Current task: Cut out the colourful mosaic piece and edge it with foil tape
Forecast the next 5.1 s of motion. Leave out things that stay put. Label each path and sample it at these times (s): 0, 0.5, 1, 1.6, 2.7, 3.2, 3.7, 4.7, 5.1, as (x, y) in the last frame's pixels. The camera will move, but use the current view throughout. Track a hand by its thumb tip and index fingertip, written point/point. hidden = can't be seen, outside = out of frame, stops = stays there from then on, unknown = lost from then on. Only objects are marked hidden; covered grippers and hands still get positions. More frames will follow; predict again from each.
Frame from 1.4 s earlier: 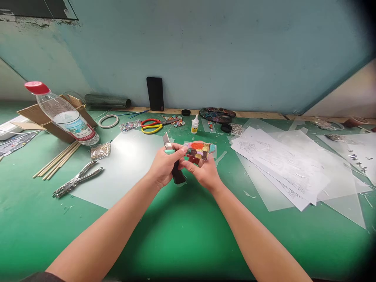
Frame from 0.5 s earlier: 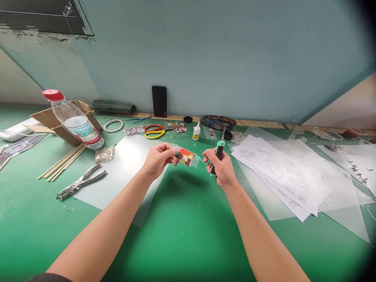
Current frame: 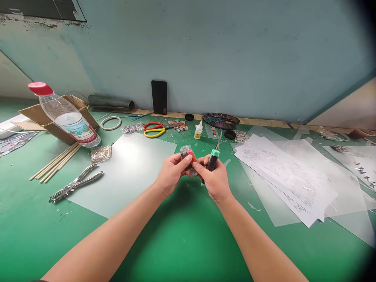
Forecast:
colourful mosaic piece on clear plastic: (189, 157) (216, 137) (215, 132) (216, 129) (221, 134) (223, 134) (224, 136) (227, 143) (232, 152)
black and mint green utility knife: (213, 160) (241, 149) (231, 150) (227, 154) (227, 157) (226, 160) (227, 160) (234, 157) (248, 147)
left hand: (194, 156)/(193, 163) (228, 138)/(218, 145) (225, 131)/(218, 140) (226, 129)/(217, 137) (229, 134)/(221, 144) (229, 135)/(224, 146) (229, 137)/(224, 149) (233, 144)/(227, 155) (242, 152)/(226, 161)
right hand: (192, 162)/(205, 166) (225, 145)/(229, 147) (225, 154)/(222, 143) (221, 159)/(217, 146) (220, 162)/(218, 153) (218, 163)/(215, 155) (220, 162)/(214, 154) (226, 159)/(221, 154) (242, 151)/(234, 150)

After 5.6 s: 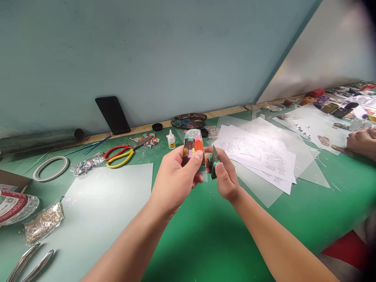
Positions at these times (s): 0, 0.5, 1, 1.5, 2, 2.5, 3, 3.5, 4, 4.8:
colourful mosaic piece on clear plastic: (194, 150) (195, 150) (197, 152) (199, 153) (200, 154) (201, 156) (203, 158) (205, 158) (209, 160) (206, 162)
left hand: (204, 150)/(201, 160) (204, 150)/(201, 161) (207, 153)/(202, 163) (207, 155)/(204, 165) (209, 157)/(206, 166) (210, 158)/(207, 168) (212, 158)/(210, 169) (215, 160)/(212, 169) (218, 162)/(213, 179) (209, 152)/(209, 168)
right hand: (215, 164)/(202, 151) (208, 172)/(199, 166) (209, 174)/(201, 170) (209, 172)/(200, 167) (210, 172)/(201, 169) (211, 170)/(201, 168) (212, 168)/(203, 168) (214, 167)/(203, 166) (214, 166)/(201, 167) (215, 169)/(202, 175)

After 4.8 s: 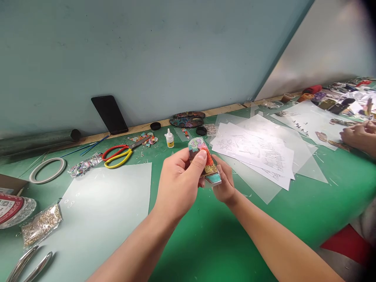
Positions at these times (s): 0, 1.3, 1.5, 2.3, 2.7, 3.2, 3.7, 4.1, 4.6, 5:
colourful mosaic piece on clear plastic: (204, 160) (209, 168) (209, 168) (200, 159) (198, 159) (208, 165) (217, 179) (208, 170) (201, 169) (199, 171)
black and mint green utility knife: hidden hidden hidden (220, 160) (209, 180) (213, 173) (216, 165) (219, 159) (210, 164) (209, 163)
left hand: (207, 150)/(207, 166) (214, 156)/(210, 174) (215, 157)/(210, 174) (207, 149)/(205, 164) (204, 147)/(200, 163) (213, 155)/(211, 169) (225, 164)/(215, 180) (213, 157)/(207, 169) (204, 152)/(201, 163) (203, 150)/(200, 166)

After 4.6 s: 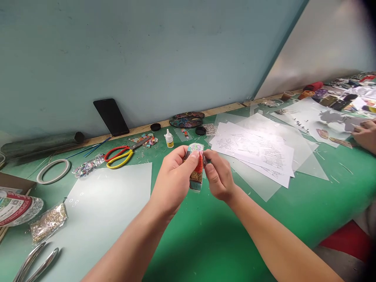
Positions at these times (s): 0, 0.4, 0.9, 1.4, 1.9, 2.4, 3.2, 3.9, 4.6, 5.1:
colourful mosaic piece on clear plastic: (196, 167) (195, 168) (198, 172) (201, 170) (199, 169) (205, 179) (194, 170) (196, 173) (198, 179) (198, 175)
black and mint green utility knife: (206, 161) (205, 161) (208, 161) (209, 159) (206, 162) (214, 153) (213, 160) (209, 162) (210, 161) (213, 163)
left hand: (199, 150)/(197, 161) (198, 148)/(196, 164) (202, 151)/(199, 166) (205, 152)/(205, 164) (201, 152)/(200, 163) (211, 156)/(208, 170) (205, 151)/(200, 163) (205, 152)/(203, 166) (210, 157)/(204, 172) (209, 155)/(206, 168)
right hand: (205, 166)/(197, 161) (205, 166)/(198, 163) (207, 164)/(201, 164) (212, 161)/(203, 162) (206, 166)/(201, 164) (216, 154)/(209, 157) (209, 164)/(203, 160) (204, 168)/(198, 165) (209, 163)/(202, 166) (217, 163)/(205, 169)

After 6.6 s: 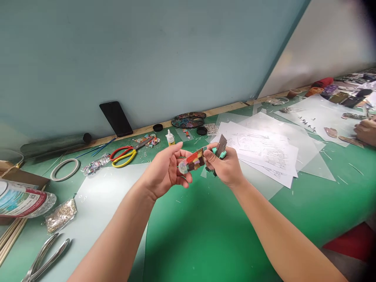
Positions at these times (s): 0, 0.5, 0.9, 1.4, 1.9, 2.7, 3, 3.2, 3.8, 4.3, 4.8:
colourful mosaic piece on clear plastic: (194, 161) (193, 158) (193, 159) (212, 162) (193, 189) (196, 192) (195, 193) (195, 194) (192, 200) (189, 204) (188, 205)
black and mint green utility knife: (217, 154) (214, 166) (200, 180) (148, 186) (171, 196) (180, 193) (179, 194) (179, 194) (168, 185) (158, 200) (163, 203)
left hand: (183, 141)/(191, 156) (204, 185)/(193, 168) (194, 198)/(194, 189) (166, 181)/(161, 184) (177, 203)/(180, 175) (183, 199)/(187, 177) (182, 199)/(187, 177) (182, 198)/(186, 177) (172, 189)/(172, 167) (177, 192)/(180, 195) (175, 192)/(178, 200)
right hand: (203, 150)/(205, 157) (202, 148)/(206, 154) (206, 148)/(207, 155) (217, 143)/(212, 144) (189, 169)/(189, 164) (190, 172)/(188, 166) (190, 173)/(188, 168) (189, 175)/(188, 169) (185, 181)/(188, 170) (180, 186)/(185, 177) (179, 187)/(183, 179)

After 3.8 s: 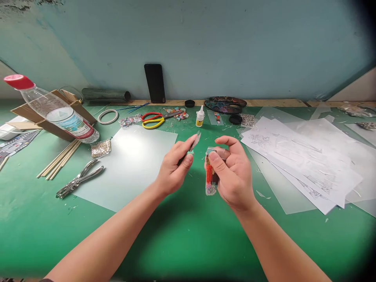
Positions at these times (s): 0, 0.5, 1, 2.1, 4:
colourful mosaic piece on clear plastic: (211, 172) (207, 175) (205, 176) (202, 175) (224, 152)
black and mint green utility knife: (190, 152) (177, 161) (181, 166) (182, 167) hidden
left hand: (193, 157)/(199, 138) (198, 159)/(198, 165) (195, 161)/(194, 169) (191, 162)/(190, 172) unknown
right hand: (211, 151)/(215, 144) (204, 155)/(210, 150) (201, 157)/(207, 152) (198, 161)/(202, 155) (206, 150)/(207, 165)

